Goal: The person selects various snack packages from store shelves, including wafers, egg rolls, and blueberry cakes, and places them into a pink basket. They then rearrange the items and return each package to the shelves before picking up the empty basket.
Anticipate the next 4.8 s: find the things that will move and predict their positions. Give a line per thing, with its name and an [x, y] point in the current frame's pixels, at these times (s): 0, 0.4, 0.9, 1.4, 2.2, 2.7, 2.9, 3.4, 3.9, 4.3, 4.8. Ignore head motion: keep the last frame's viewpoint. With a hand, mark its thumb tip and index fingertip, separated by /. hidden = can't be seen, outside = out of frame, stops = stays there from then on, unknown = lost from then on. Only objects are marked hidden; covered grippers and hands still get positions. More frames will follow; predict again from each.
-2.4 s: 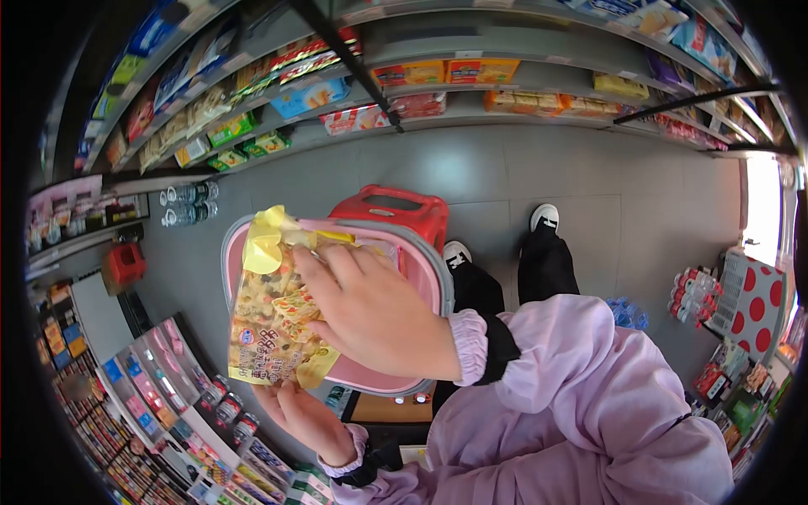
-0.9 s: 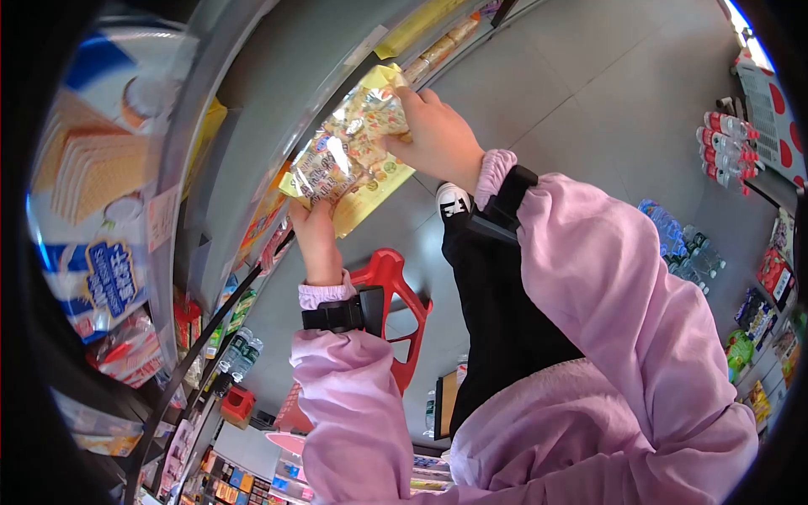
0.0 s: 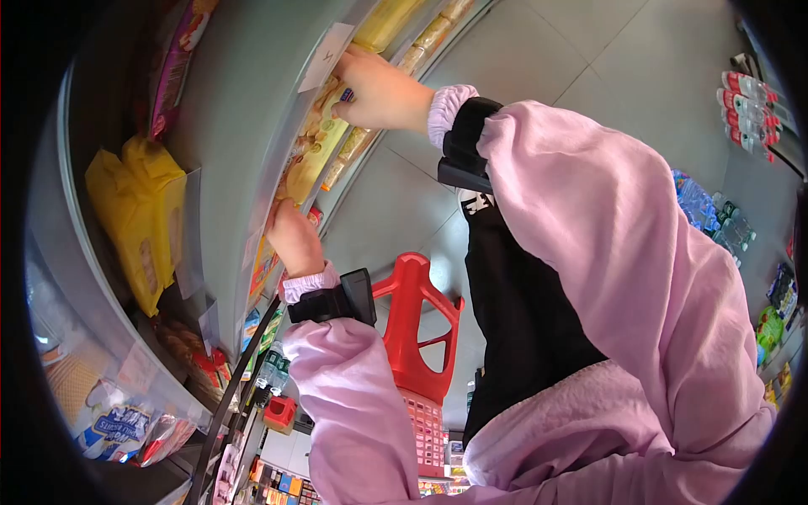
pink strawberry snack package: [382, 448] [382, 448] [382, 448] [382, 448] [382, 448] [382, 448] [382, 448] [400, 423] [396, 417] [382, 458] outside
left hand: [292, 206]/[292, 197] [284, 187]/[284, 173] [287, 165]/[274, 154] [442, 277]/[421, 242] [417, 485]/[398, 475] [396, 496]/[386, 489] [408, 466]/[402, 458] [400, 438]/[403, 432] [406, 430]/[404, 427] [398, 452]/[398, 447] outside
right hand: [333, 105]/[323, 65] [327, 101]/[326, 69] [344, 107]/[339, 76] [450, 270]/[433, 243] [427, 490]/[412, 475] outside outside [371, 422]/[363, 412] [379, 419]/[375, 409] [365, 470]/[357, 465] outside

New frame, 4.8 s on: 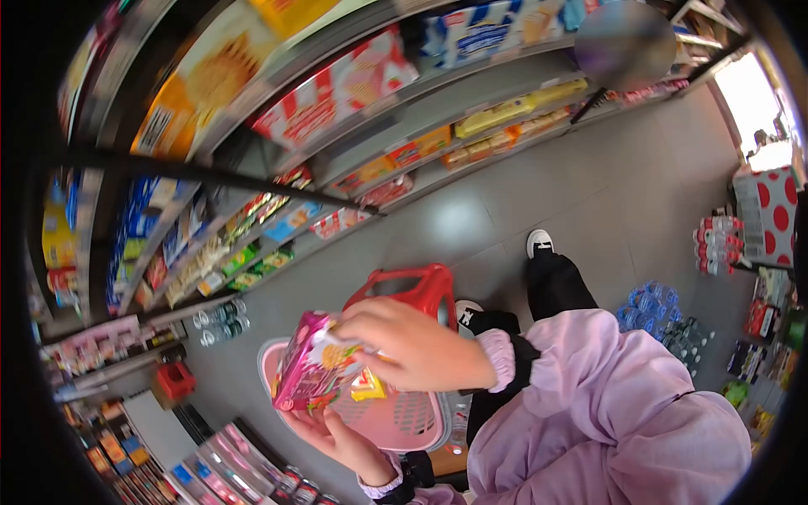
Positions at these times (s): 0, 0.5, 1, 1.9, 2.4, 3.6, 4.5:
pink strawberry snack package: [318, 362] [559, 162] [581, 96] [537, 63] [529, 69] stops
yellow egg roll package with red label: [367, 384] hidden hidden hidden hidden [346, 364] [336, 369]
left hand: [323, 412]/[282, 404] [517, 208]/[486, 179] [554, 104]/[542, 89] [521, 68]/[517, 61] [527, 145]/[513, 125] [361, 387]/[361, 383] [364, 387]/[362, 381]
right hand: [364, 356]/[350, 337] [592, 162]/[589, 152] [607, 109]/[603, 96] [557, 68]/[559, 58] [563, 134]/[558, 120] [347, 375]/[343, 369] [328, 367]/[321, 356]

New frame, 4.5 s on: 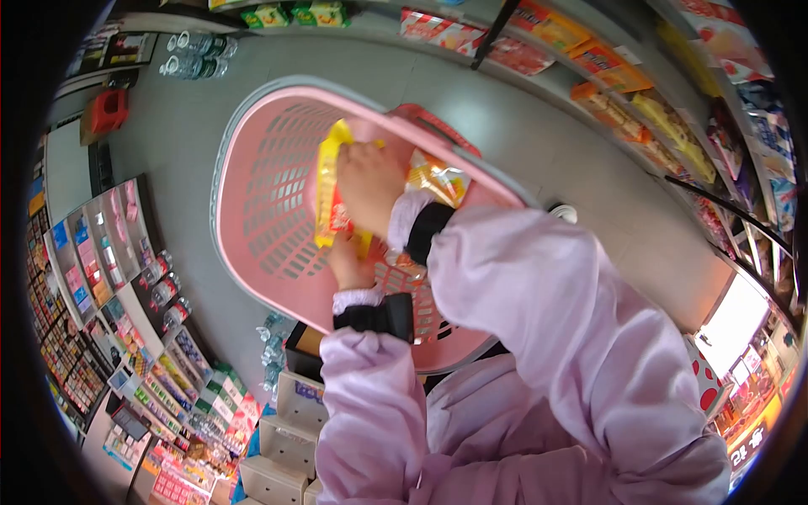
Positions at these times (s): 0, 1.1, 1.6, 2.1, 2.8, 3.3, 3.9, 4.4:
yellow egg roll package with red label: [338, 187] [713, 182] [708, 114] [702, 100] stops
orange wafer package: [427, 199] [427, 199] [427, 199] [427, 199] [427, 199] [427, 199] [409, 229] [413, 216]
left hand: [359, 235]/[357, 223] [706, 185]/[705, 151] [696, 90]/[686, 71] [689, 83]/[683, 60] [702, 138]/[699, 116] [525, 271]/[537, 235] [380, 230]/[376, 211] [405, 233]/[394, 219]
right hand: [349, 182]/[350, 158] [718, 222]/[729, 199] [723, 152]/[727, 137] [714, 136]/[724, 117] [706, 165]/[717, 145] [636, 268]/[636, 222] [399, 207]/[389, 196] [397, 186]/[399, 183]

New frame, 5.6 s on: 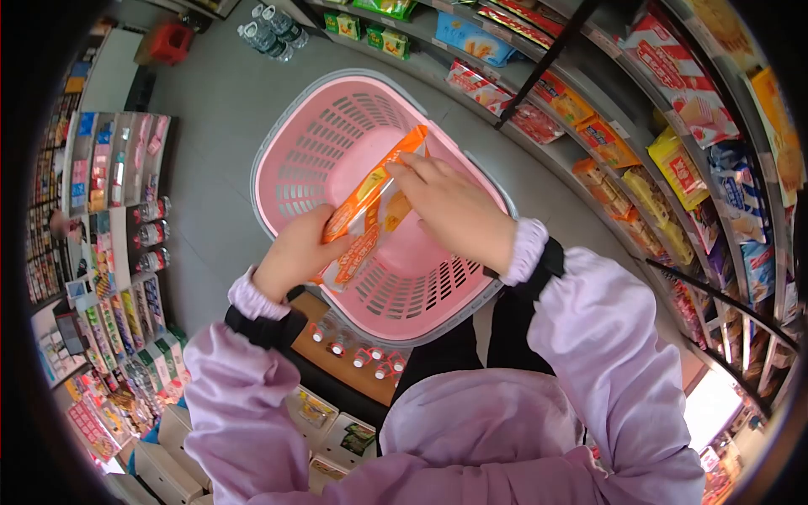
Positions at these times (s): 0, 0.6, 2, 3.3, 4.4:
orange wafer package: [372, 208] [610, 258] [625, 107] [614, 93] [614, 93]
red plastic stool: [485, 170] [485, 170] [485, 170] [485, 170] [471, 204]
left hand: [351, 243]/[339, 227] [571, 257]/[579, 218] [597, 79]/[594, 64] [618, 188]/[619, 170] [457, 323]/[454, 289]
right hand: [426, 203]/[407, 171] [632, 296]/[624, 251] [641, 141]/[644, 142] [631, 212]/[641, 189] [457, 254]/[455, 251]

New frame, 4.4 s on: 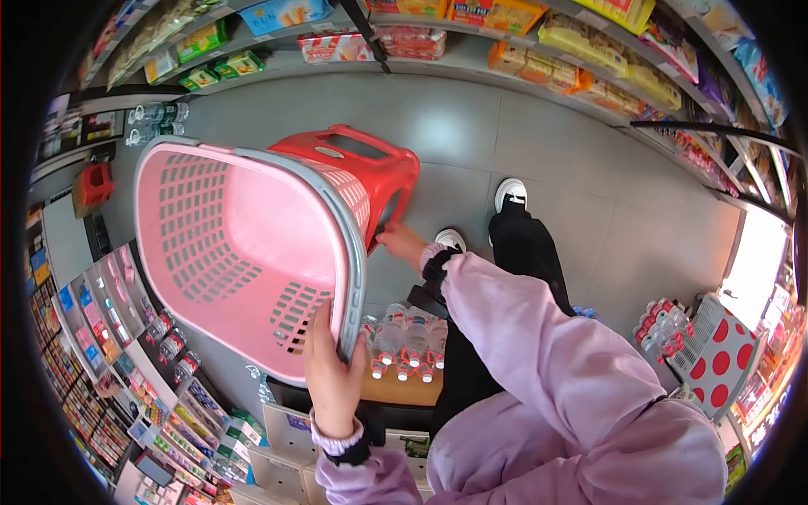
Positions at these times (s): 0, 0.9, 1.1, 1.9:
pink plastic basket: [256, 252] [424, 186] [575, 175] [710, 203]
red plastic stool: [360, 174] [491, 168] [573, 170] hidden
left hand: [359, 342]/[326, 307] [476, 366]/[474, 320] [568, 352]/[586, 307] [697, 306]/[707, 287]
right hand: [374, 237]/[375, 232] [473, 184]/[464, 181] [537, 181]/[528, 179] [668, 205]/[660, 202]

